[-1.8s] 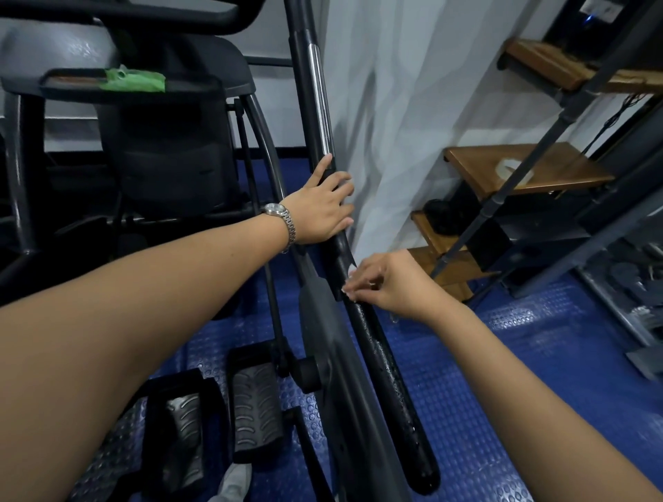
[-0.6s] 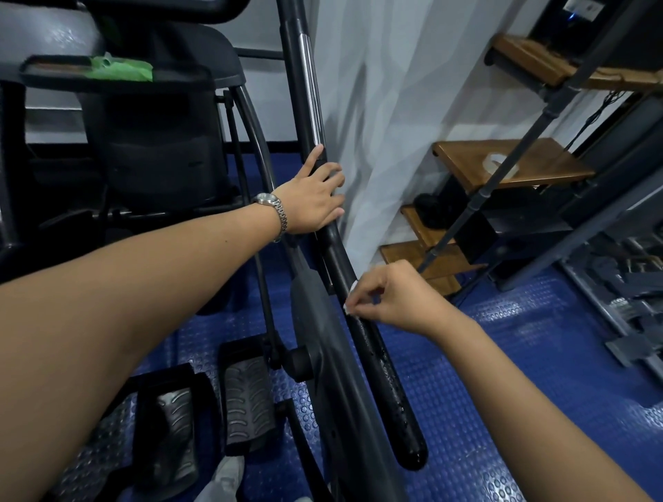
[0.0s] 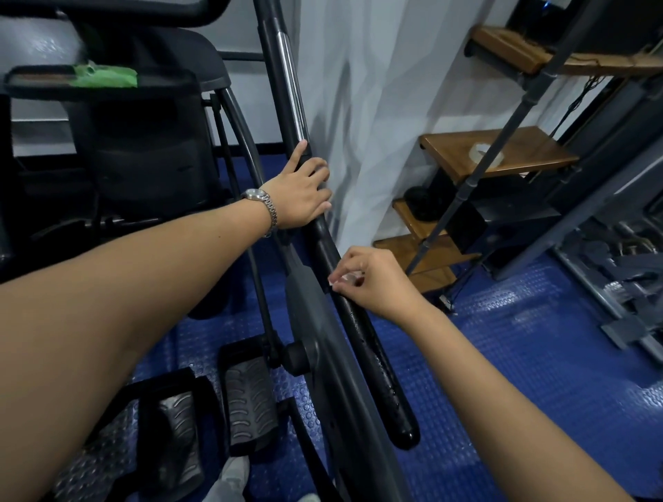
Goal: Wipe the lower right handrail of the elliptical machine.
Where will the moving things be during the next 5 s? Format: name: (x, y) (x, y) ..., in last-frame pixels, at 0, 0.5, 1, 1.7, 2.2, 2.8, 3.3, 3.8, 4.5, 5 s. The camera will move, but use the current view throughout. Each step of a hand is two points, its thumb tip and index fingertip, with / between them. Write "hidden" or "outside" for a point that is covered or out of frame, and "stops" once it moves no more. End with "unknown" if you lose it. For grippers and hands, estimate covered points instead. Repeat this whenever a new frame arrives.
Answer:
small white wet wipe: (345, 278) (362, 302) (359, 301) (364, 320) (358, 327) (348, 304) (348, 330) (356, 331) (372, 350) (370, 341)
left hand: (329, 203)/(315, 197) (342, 248)/(347, 236) (343, 257)/(350, 242) (345, 258)/(349, 244) (343, 257)/(347, 244) (344, 260)/(346, 247) stops
right hand: (333, 286)/(330, 283) (354, 307)/(360, 303) (358, 306)/(364, 303) (359, 325)/(363, 321) (355, 329)/(356, 323) (349, 325)/(343, 318) (369, 354)/(353, 365) (357, 357)/(351, 353) (372, 372)/(372, 362) (367, 346)/(370, 335)

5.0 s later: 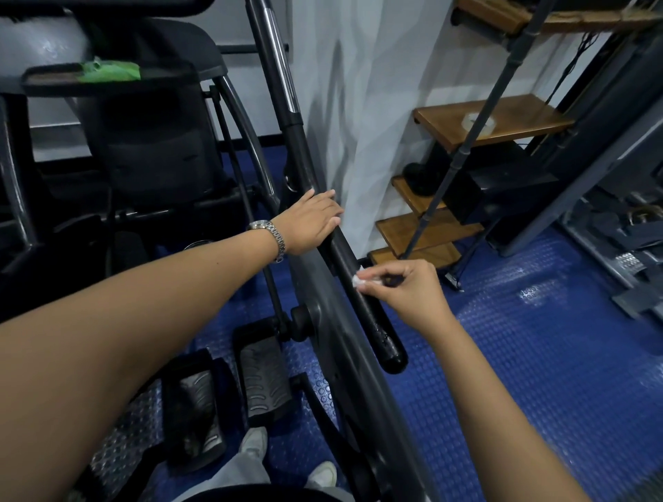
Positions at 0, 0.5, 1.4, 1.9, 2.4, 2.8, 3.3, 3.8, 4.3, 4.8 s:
small white wet wipe: (360, 281) (369, 279) (368, 288) (366, 296) (372, 324) (379, 323) (378, 339) (406, 346) (377, 335) (397, 337)
left hand: (337, 217)/(339, 213) (337, 217)/(341, 212) (338, 218)/(340, 211) (364, 250)/(368, 245) (363, 250)/(363, 250) (363, 249)/(361, 252) (362, 249)/(361, 251) (362, 248)/(360, 251) (363, 249)/(361, 253) (363, 250)/(357, 258)
right hand: (358, 285)/(360, 276) (360, 282)/(363, 280) (367, 295)/(371, 293) (361, 320)/(358, 315) (367, 331)/(367, 325) (379, 328)/(378, 319) (373, 346)/(373, 340) (397, 347)/(402, 344) (372, 344)/(372, 341) (371, 366)/(367, 365)

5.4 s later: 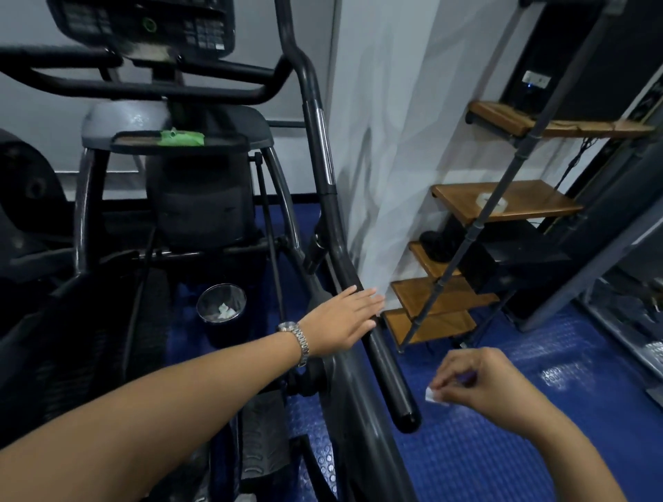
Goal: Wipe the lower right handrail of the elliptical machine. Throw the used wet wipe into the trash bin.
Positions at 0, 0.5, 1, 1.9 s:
small white wet wipe: (434, 395) (305, 309) (171, 271) (171, 264)
left hand: (374, 321)/(384, 298) (291, 317)/(303, 320) (172, 268)/(183, 268) (164, 265)/(166, 262)
right hand: (428, 398)/(434, 399) (297, 300)/(291, 300) (172, 262)/(165, 261) (175, 269)/(172, 265)

